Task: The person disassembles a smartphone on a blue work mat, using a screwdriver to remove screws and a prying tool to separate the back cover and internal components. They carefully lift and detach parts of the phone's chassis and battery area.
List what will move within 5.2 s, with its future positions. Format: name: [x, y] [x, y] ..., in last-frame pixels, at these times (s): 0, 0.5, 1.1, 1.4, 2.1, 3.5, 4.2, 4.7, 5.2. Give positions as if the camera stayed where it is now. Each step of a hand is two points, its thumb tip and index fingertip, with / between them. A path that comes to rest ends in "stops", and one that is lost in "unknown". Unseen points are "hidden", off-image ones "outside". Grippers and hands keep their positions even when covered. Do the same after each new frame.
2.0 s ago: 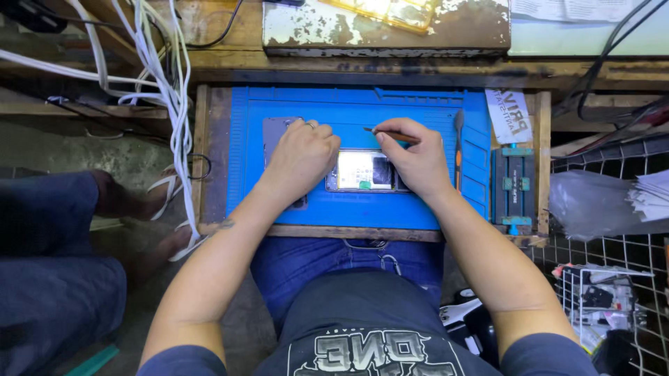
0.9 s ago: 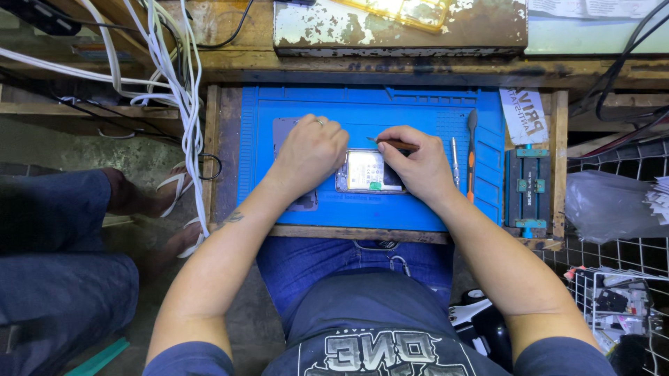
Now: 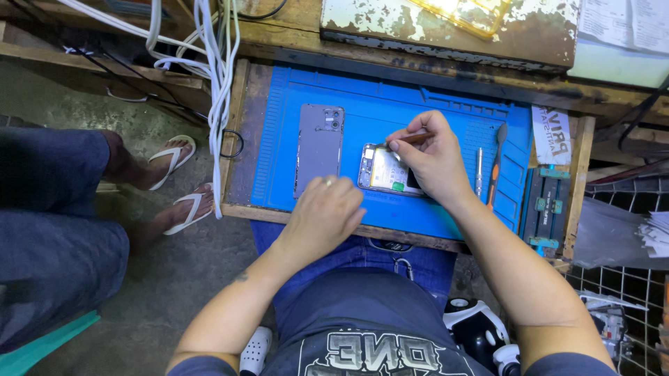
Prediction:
left hand: [365, 215]/[354, 207] [370, 196]/[360, 169] stops
right hand: [393, 142]/[408, 131] [388, 146]/[407, 123] [383, 150]/[402, 137] [388, 144]/[405, 132] [390, 144]/[408, 133] [383, 155]/[403, 143] stops

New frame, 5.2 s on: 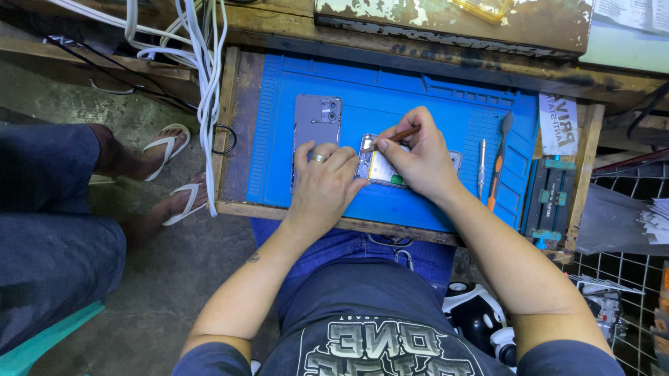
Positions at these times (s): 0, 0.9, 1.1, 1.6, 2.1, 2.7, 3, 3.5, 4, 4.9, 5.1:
brown-handled precision knife: [399, 136] [403, 132] [400, 134] [397, 136] [410, 126] [411, 125] [399, 135] stops
left hand: [367, 185]/[357, 161] [367, 184]/[358, 161] [366, 184]/[358, 161] [366, 184]/[357, 161] [368, 145]/[361, 143] [359, 184]/[346, 186] [365, 189]/[352, 179] stops
right hand: [382, 142]/[401, 130] [383, 136]/[402, 125] [382, 137]/[401, 127] [380, 141]/[399, 130] [396, 124]/[414, 116] [395, 128]/[414, 117] [384, 143]/[402, 131] stops

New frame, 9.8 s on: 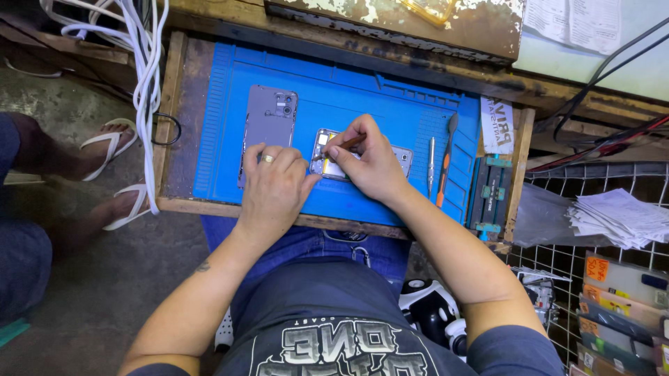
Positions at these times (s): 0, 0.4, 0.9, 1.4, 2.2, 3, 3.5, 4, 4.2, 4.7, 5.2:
brown-handled precision knife: [347, 144] [348, 142] [349, 142] [348, 142] [341, 149] [354, 133] [364, 125] [399, 111] [412, 108] [453, 98] [454, 95]
left hand: [318, 180]/[306, 169] [318, 180]/[306, 170] [318, 180]/[306, 171] [318, 180]/[305, 171] [318, 177]/[305, 168] [311, 161]/[303, 165] [302, 173]/[297, 174] [329, 157]/[328, 141] [331, 158]/[334, 142] [338, 148]/[332, 148] [336, 200]/[326, 198]
right hand: [332, 148]/[349, 138] [333, 145]/[350, 136] [334, 147]/[350, 137] [334, 148]/[351, 140] [330, 153]/[345, 141] [341, 134]/[356, 123] [350, 128]/[366, 116] [389, 109]/[406, 97] [402, 107]/[421, 95] [447, 95]/[464, 88] [444, 96]/[467, 87]

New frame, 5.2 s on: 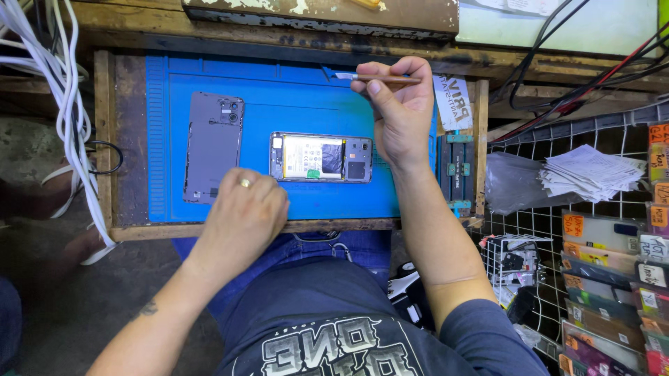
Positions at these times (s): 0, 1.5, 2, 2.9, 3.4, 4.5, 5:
brown-handled precision knife: [384, 78] [377, 174] stops
left hand: [287, 205]/[276, 204] [346, 185]/[350, 139] stops
right hand: [374, 81]/[396, 68] [373, 181]/[375, 169] [372, 183]/[375, 173] [375, 170]/[378, 160] stops

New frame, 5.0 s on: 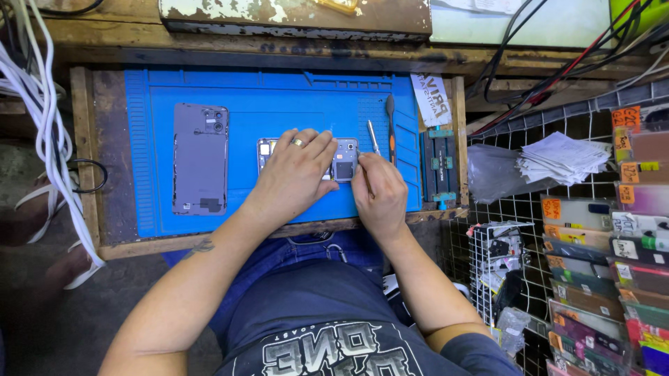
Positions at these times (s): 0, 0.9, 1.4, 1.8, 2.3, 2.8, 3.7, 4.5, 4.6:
brown-handled precision knife: [366, 176] [378, 171] [393, 171] [393, 171] [400, 173] [400, 179] [371, 177] [374, 179] [375, 184]
left hand: [331, 190]/[333, 143] [332, 194]/[332, 146] [359, 148]/[356, 149] [352, 155]/[342, 155] [356, 192]/[350, 183] [355, 185]/[354, 181] [353, 180]/[350, 172] [263, 212]/[253, 210] [265, 214]/[259, 208]
right hand: [359, 168]/[362, 160] [369, 162]/[372, 150] [383, 159]/[385, 148] [379, 162]/[381, 150] [382, 167]/[386, 162] [385, 172]/[390, 168] [364, 171]/[354, 155] [361, 167]/[357, 155] [360, 171]/[357, 161]

